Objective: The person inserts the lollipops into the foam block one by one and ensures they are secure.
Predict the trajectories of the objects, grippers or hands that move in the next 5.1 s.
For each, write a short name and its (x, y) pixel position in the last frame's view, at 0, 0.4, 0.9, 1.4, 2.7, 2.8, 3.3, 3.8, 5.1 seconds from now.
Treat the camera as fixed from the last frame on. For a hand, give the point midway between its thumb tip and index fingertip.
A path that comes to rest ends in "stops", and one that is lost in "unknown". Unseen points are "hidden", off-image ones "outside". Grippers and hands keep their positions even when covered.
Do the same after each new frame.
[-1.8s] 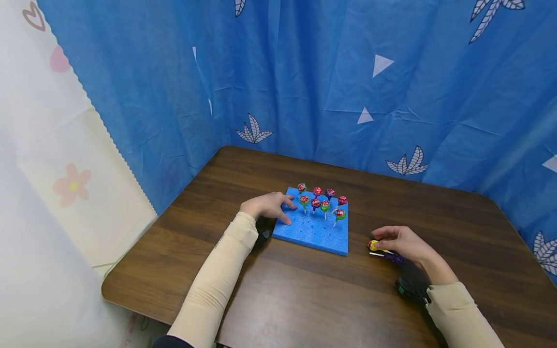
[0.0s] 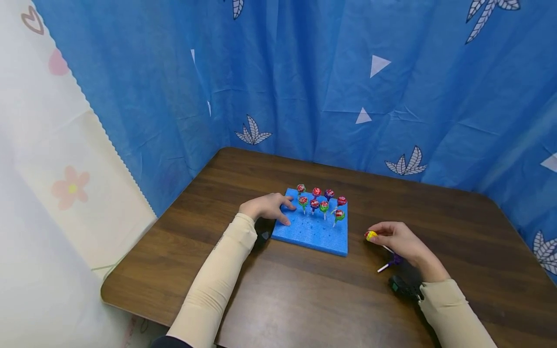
yellow lollipop: (372, 237) (372, 232) (369, 226) (367, 224) (353, 208) (352, 208) (341, 205) (327, 203) (309, 209)
right hand: (370, 238) (370, 232) (369, 225) (368, 222) (355, 206) (353, 205) (342, 202) (329, 202) (309, 208)

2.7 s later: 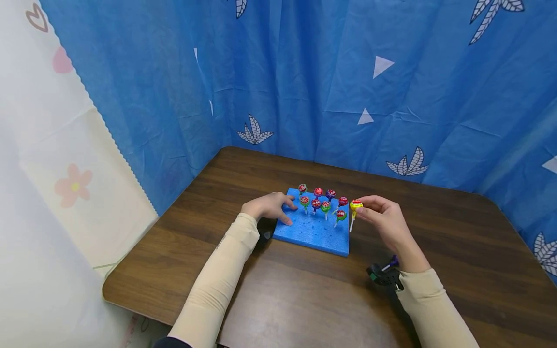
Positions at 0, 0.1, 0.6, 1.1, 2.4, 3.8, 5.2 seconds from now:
yellow lollipop: (355, 209) (354, 209) (343, 205) (329, 204) (310, 209) (307, 211) (306, 215)
right hand: (356, 206) (355, 206) (344, 202) (331, 203) (311, 208) (307, 209) (304, 214)

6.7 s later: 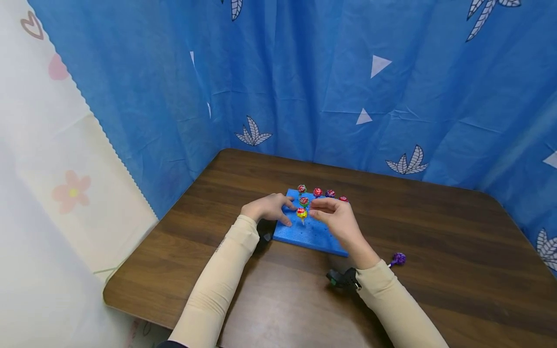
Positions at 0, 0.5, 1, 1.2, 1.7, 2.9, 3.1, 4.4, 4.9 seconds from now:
purple lollipop: (398, 260) (398, 260) (398, 260) (398, 260) (398, 260) (399, 261) (399, 261) (399, 255) (397, 247)
right hand: (310, 208) (323, 208) (349, 217) (363, 221) (391, 233) (400, 258) (399, 259) (401, 253) (398, 245)

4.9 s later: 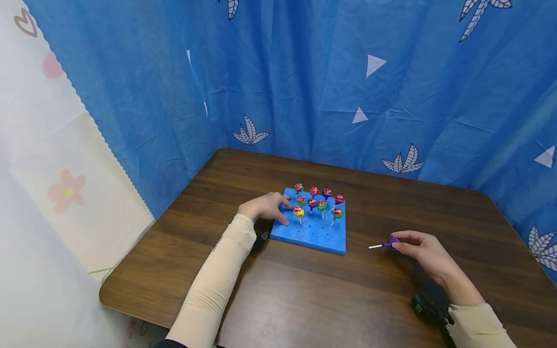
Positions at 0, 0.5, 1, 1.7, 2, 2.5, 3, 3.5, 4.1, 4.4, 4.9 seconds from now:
purple lollipop: (391, 244) (386, 238) (380, 232) (373, 224) (371, 220) (365, 216) (358, 212) (349, 209) (332, 209) (326, 208) (319, 208)
right hand: (393, 242) (389, 237) (383, 229) (375, 222) (372, 217) (366, 210) (360, 209) (350, 205) (334, 203) (328, 205) (321, 206)

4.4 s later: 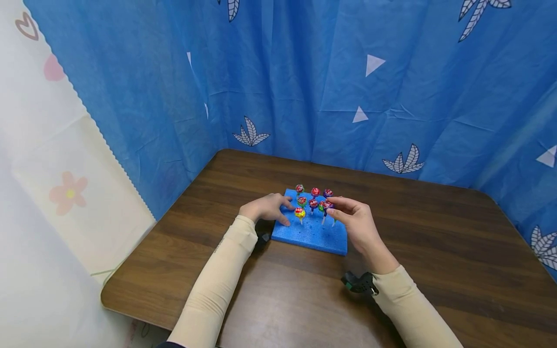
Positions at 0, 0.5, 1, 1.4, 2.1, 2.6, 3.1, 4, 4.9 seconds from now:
purple lollipop: (327, 208) (320, 208) (316, 209) (314, 211) (314, 214) stops
right hand: (329, 205) (322, 206) (319, 206) (315, 208) (314, 211) (315, 212) stops

